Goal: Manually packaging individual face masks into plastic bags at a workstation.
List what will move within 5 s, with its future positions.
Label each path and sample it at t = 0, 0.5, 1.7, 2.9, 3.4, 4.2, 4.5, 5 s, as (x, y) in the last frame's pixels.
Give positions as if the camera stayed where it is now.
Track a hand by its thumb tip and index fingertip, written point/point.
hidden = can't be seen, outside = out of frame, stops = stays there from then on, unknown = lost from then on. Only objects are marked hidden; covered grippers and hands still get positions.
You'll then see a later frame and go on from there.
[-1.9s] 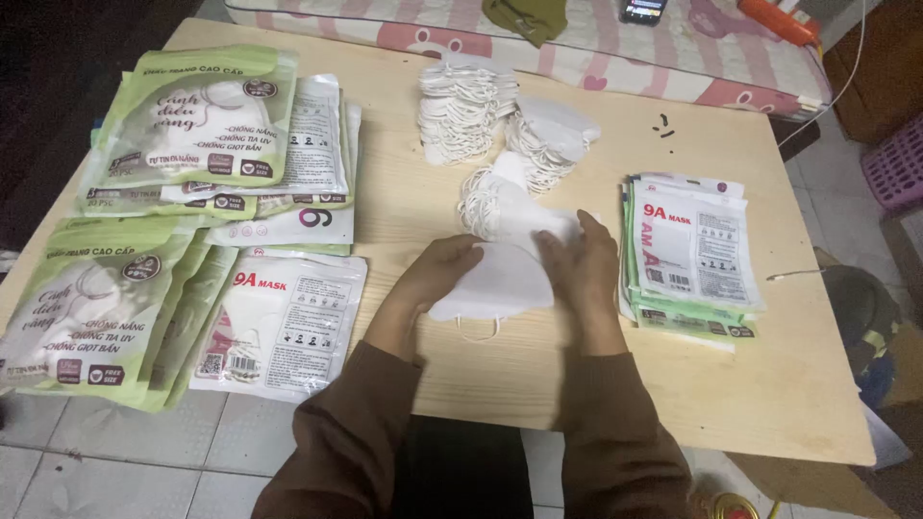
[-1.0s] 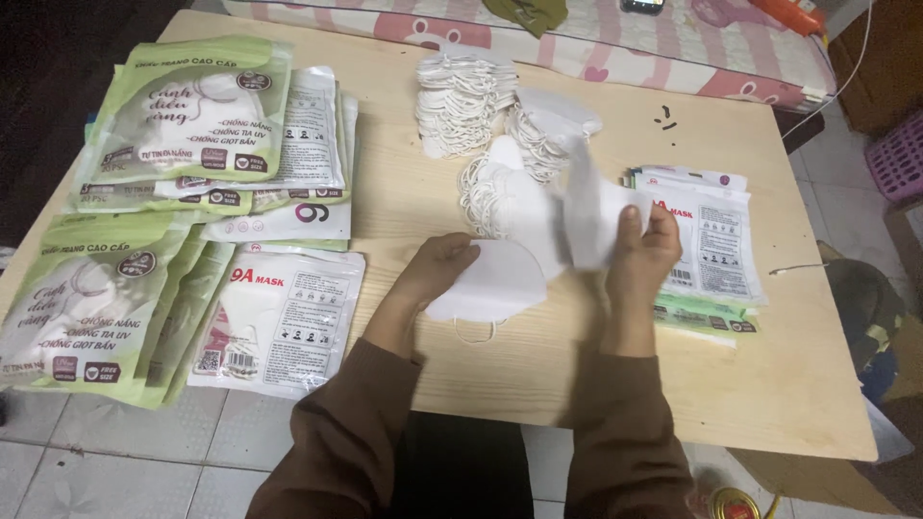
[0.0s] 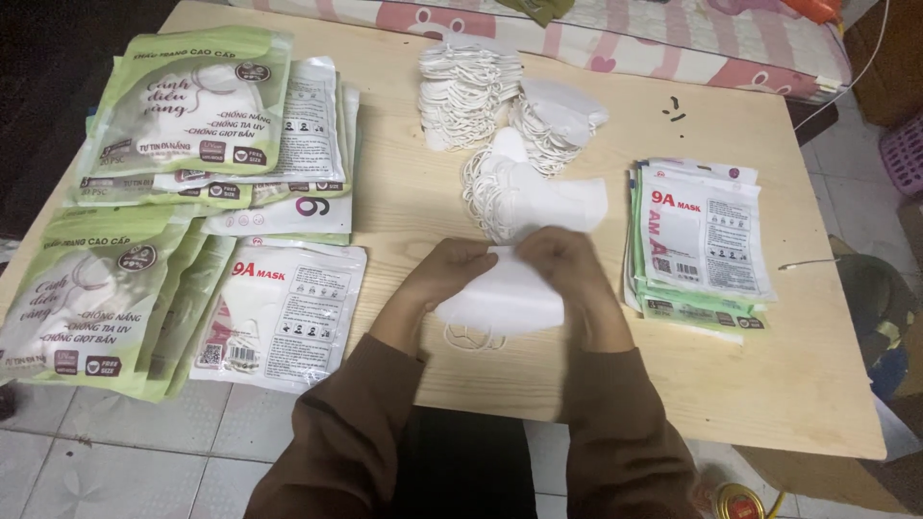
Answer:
white folded face mask: (544, 202) (544, 202) (544, 209) (577, 221) (505, 302) hidden hidden hidden
white folded face mask: hidden hidden hidden hidden (543, 210) (543, 210) (548, 216) (511, 300)
right hand: (517, 257)/(516, 249) (550, 231)/(588, 207) (552, 236)/(599, 196) (627, 207)/(632, 202) (507, 272)/(509, 258) (563, 234)/(597, 208) (582, 212)/(589, 212) (514, 271)/(515, 256)

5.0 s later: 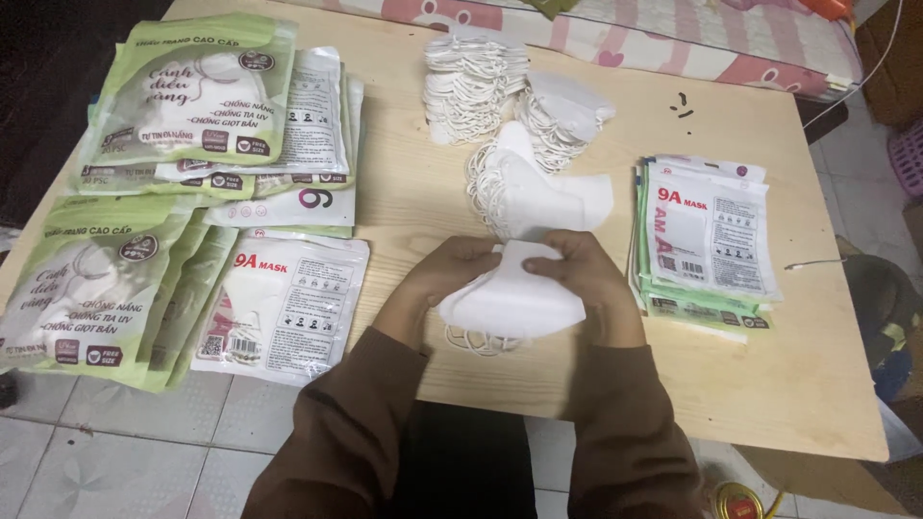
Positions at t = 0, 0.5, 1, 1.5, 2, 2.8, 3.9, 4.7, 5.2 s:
white folded face mask: (547, 199) (547, 199) (547, 199) (572, 204) (515, 294) hidden hidden hidden hidden
white folded face mask: hidden hidden hidden hidden (542, 199) (542, 199) (541, 204) (563, 210) (516, 288)
right hand: (519, 265)/(520, 250) (505, 267)/(514, 258) (557, 229)/(597, 206) (608, 204)/(620, 203) (520, 266)/(523, 251) (554, 225)/(589, 203) (555, 232)/(588, 199) (599, 208)/(619, 193) (523, 266)/(525, 223)

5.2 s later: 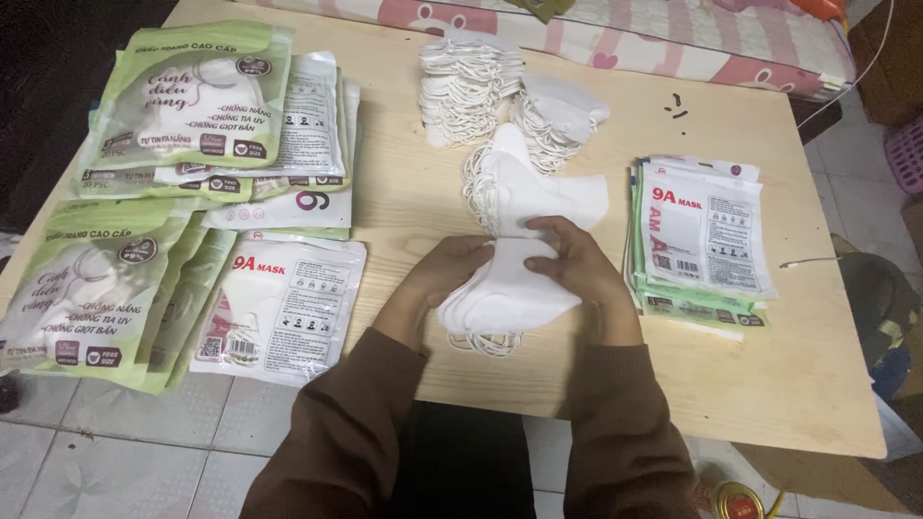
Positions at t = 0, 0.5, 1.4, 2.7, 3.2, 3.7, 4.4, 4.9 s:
white folded face mask: hidden hidden hidden (537, 203) (537, 203) (537, 204) (518, 290) (510, 292)
right hand: (522, 267)/(524, 224) (521, 265)/(524, 229) (605, 200)/(610, 201) (559, 224)/(594, 203) (551, 234)/(586, 198) (562, 224)/(564, 218) (536, 251)/(537, 243) (523, 253)/(526, 249)

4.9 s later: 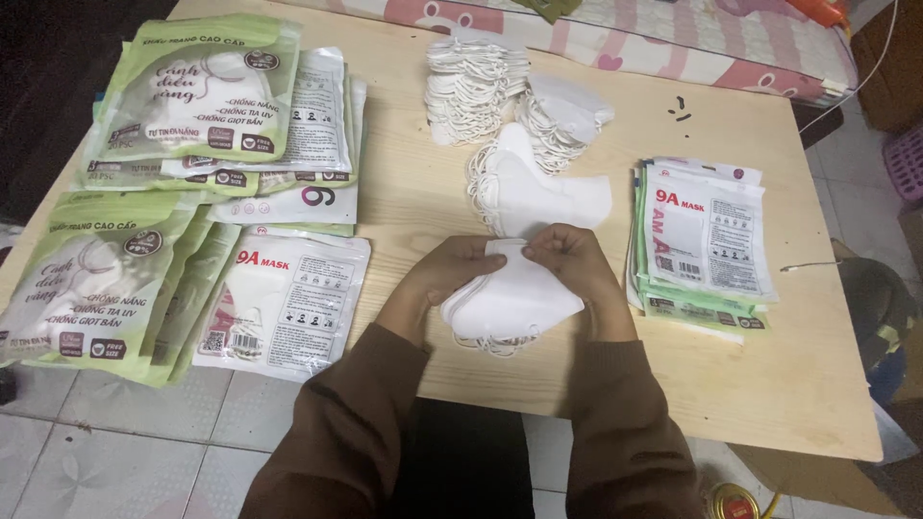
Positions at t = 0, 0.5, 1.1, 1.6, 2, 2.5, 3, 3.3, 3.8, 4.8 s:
white folded face mask: (544, 199) (544, 199) (564, 204) (522, 296) (514, 297) hidden hidden hidden hidden hidden
white folded face mask: hidden hidden hidden (541, 201) (541, 201) (541, 201) (549, 206) (546, 252) (515, 293) hidden
white folded face mask: hidden hidden hidden hidden hidden hidden hidden hidden (543, 197) (553, 213)
left hand: (509, 261)/(514, 246) (510, 265)/(515, 248) (508, 265)/(510, 251) (503, 255)/(509, 246) (511, 263)/(513, 247) (507, 264)/(514, 248) (504, 264)/(509, 247) (505, 259)/(506, 247) (502, 249)/(506, 244) (499, 245)/(501, 242)
right hand: (526, 254)/(530, 250) (543, 232)/(584, 204) (616, 205)/(624, 204) (530, 266)/(533, 256) (518, 264)/(522, 253) (544, 235)/(583, 204) (583, 205)/(594, 199) (600, 218)/(602, 212) (527, 263)/(530, 242) (594, 210)/(631, 190)

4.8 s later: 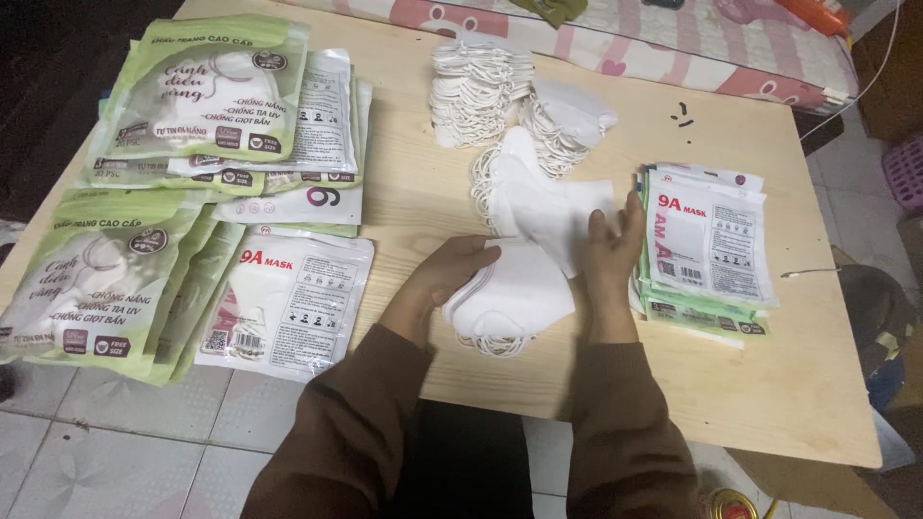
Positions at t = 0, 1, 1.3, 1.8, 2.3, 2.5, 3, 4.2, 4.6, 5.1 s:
stack of white face masks: (509, 294) (474, 255) (476, 263) (514, 247) (527, 254) (528, 254) (531, 260) (525, 229) (491, 262) (484, 268)
left hand: (502, 248)/(504, 244) (463, 221)/(459, 212) (467, 228)/(464, 206) (474, 213)/(476, 213) (492, 234)/(492, 232) (490, 234)/(493, 234) (480, 217)/(493, 208) (473, 210)/(457, 177) (466, 210)/(474, 210) (473, 204)/(498, 222)
right hand: (597, 214)/(633, 194) (509, 279)/(529, 221) (519, 276)/(519, 214) (517, 283)/(537, 267) (519, 295)/(532, 271) (519, 293)/(528, 273) (534, 259)/(530, 254) (540, 244)/(562, 227) (491, 277)/(509, 251) (513, 271)/(509, 250)

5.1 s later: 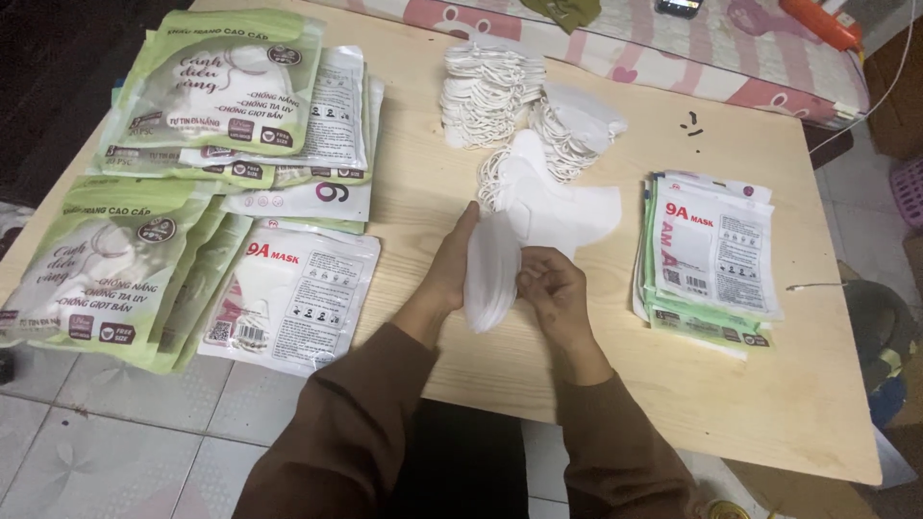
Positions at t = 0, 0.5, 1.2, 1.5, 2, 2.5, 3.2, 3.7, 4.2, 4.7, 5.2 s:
right hand: (520, 274)/(517, 253) (517, 269)/(509, 254) (524, 269)/(517, 251) (522, 269)/(524, 237) (516, 269)/(530, 226) (515, 270)/(512, 245) (508, 277)/(514, 244) (519, 272)/(525, 232) (510, 274)/(511, 248) stops

